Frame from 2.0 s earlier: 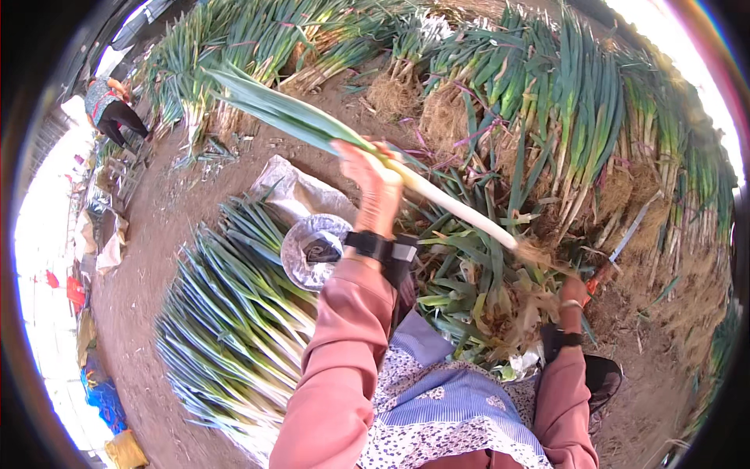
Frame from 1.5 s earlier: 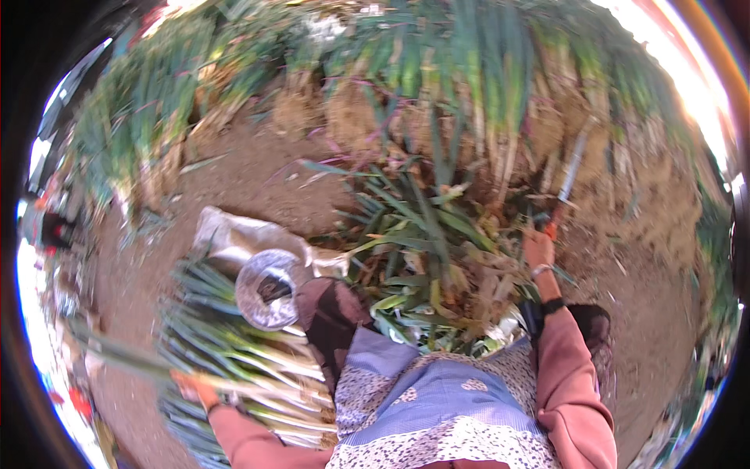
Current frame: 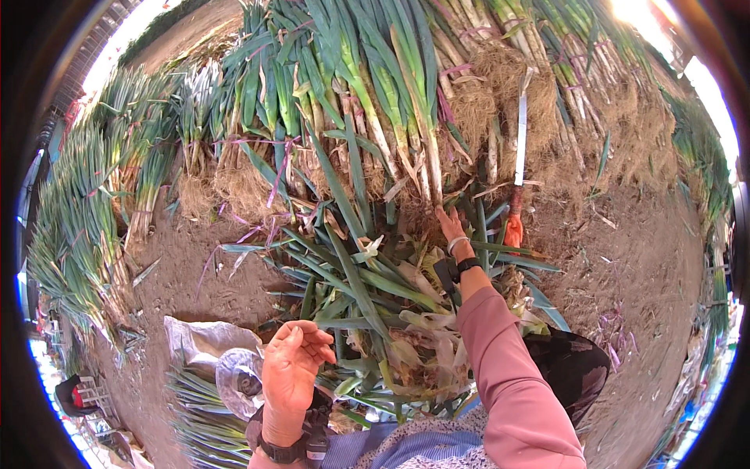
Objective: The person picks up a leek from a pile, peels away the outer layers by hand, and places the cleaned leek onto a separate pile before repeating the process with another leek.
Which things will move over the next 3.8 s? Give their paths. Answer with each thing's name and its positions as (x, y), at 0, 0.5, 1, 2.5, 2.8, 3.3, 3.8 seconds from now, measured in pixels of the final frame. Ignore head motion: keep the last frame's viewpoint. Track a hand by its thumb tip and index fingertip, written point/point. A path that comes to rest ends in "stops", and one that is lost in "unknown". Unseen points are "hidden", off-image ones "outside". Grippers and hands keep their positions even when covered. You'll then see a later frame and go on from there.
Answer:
thick leek with green leaves: (428, 129) (410, 122) (360, 200) (224, 280) (206, 258) (210, 320) (255, 272)
left hand: (294, 328)/(310, 327) (298, 326)/(314, 325) (287, 295)/(307, 283) (318, 306)/(330, 294) (286, 303)/(276, 268) (192, 308)/(178, 299) (209, 305)/(227, 286)
right hand: (434, 207)/(447, 206) (417, 191)/(414, 186) (405, 313)/(415, 300) (380, 398)/(368, 400) (370, 368)/(365, 359) (383, 369)/(387, 350) (385, 350)/(395, 330)

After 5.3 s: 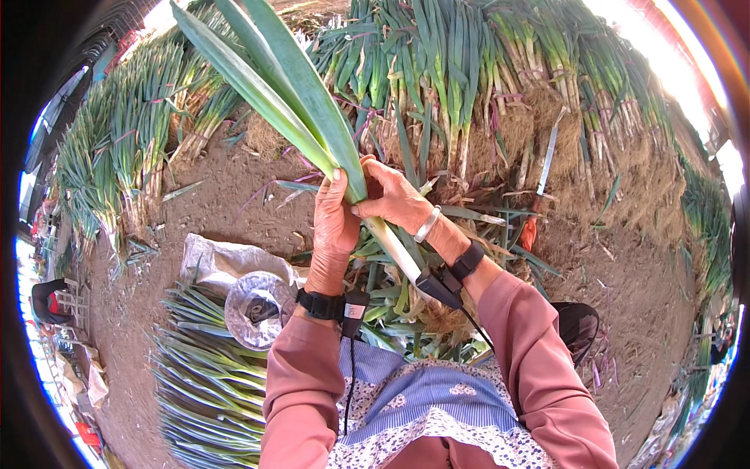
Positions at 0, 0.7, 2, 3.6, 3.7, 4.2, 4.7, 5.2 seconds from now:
thick leek with green leaves: (350, 184) (313, 187) (368, 192) (326, 199) (324, 196) (290, 200) stops
left hand: (336, 169)/(357, 160) (300, 168)/(322, 173) (355, 175)/(393, 186) (310, 182)/(328, 186) (301, 183)/(327, 184) (238, 182)/(282, 177) (244, 182)/(284, 177) (232, 184)/(275, 181)
right hand: (357, 211)/(352, 179) (468, 292)/(473, 276) (404, 261)/(406, 258) (399, 247)/(400, 243) (405, 248)/(404, 243) (487, 257)/(490, 254) (399, 276)/(401, 266) (413, 255)/(413, 255)

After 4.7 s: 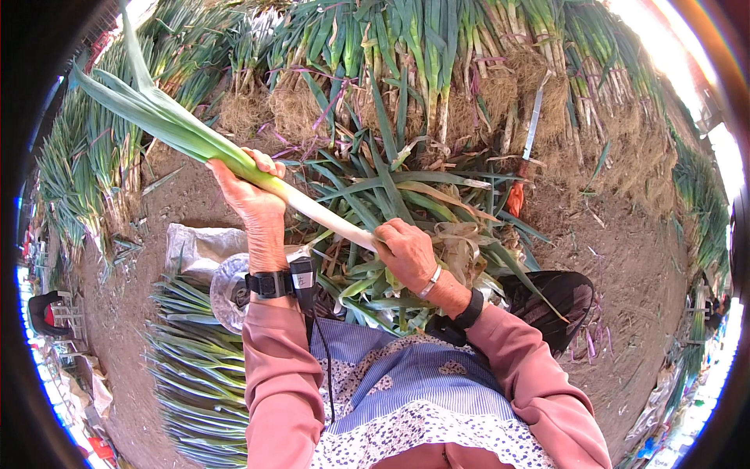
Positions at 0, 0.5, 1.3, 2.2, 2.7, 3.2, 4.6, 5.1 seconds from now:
thick leek with green leaves: (260, 178) (257, 181) (259, 173) (248, 164) (253, 162) (248, 169) (237, 158) (241, 170)
left hand: (206, 164)/(247, 154) (195, 168)/(238, 159) (201, 163)/(244, 146) (228, 146)/(246, 152) (242, 142)/(258, 149) (231, 146)/(245, 153) (220, 159)/(246, 152) (206, 164)/(231, 158)
right hand: (376, 247)/(379, 237) (391, 225)/(390, 224) (392, 267)/(389, 245) (440, 295)/(448, 265) (367, 241)/(372, 220) (383, 265)/(385, 261) (366, 240)/(372, 221) (421, 288)/(416, 284)

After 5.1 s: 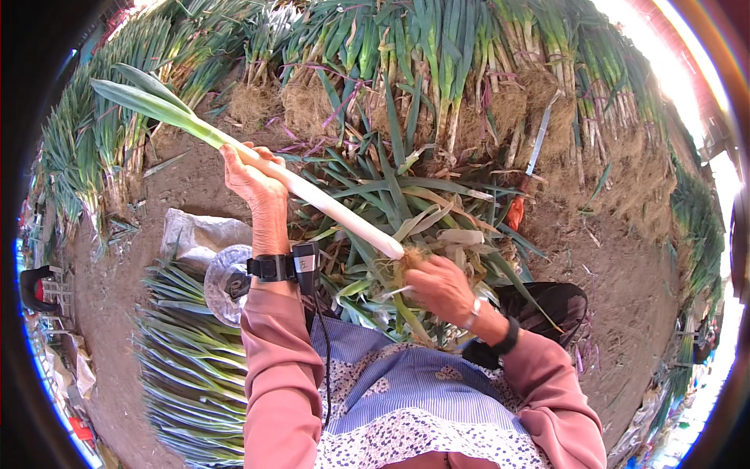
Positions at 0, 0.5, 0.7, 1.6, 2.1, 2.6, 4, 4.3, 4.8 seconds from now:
thick leek with green leaves: (252, 158) (256, 166) (259, 167) (188, 383) hidden hidden hidden hidden hidden
leafy leek with dry outer skin: hidden hidden hidden hidden (455, 97) (455, 97) (445, 119) (383, 143) (335, 141)
left hand: (217, 148)/(242, 145) (220, 162)/(244, 157) (224, 169)/(244, 164) (185, 367)/(174, 370) (188, 198)/(196, 185) (345, 166)/(356, 168) (375, 175)/(382, 179) (384, 155)/(390, 166) (328, 149)/(346, 147)
right hand: (422, 292)/(418, 287) (397, 263)/(401, 229) (390, 253)/(381, 256) (499, 248)/(499, 265) (443, 232)/(441, 217) (455, 172)/(456, 171) (428, 201)/(430, 198) (409, 270)/(418, 251) (423, 235)/(429, 211)

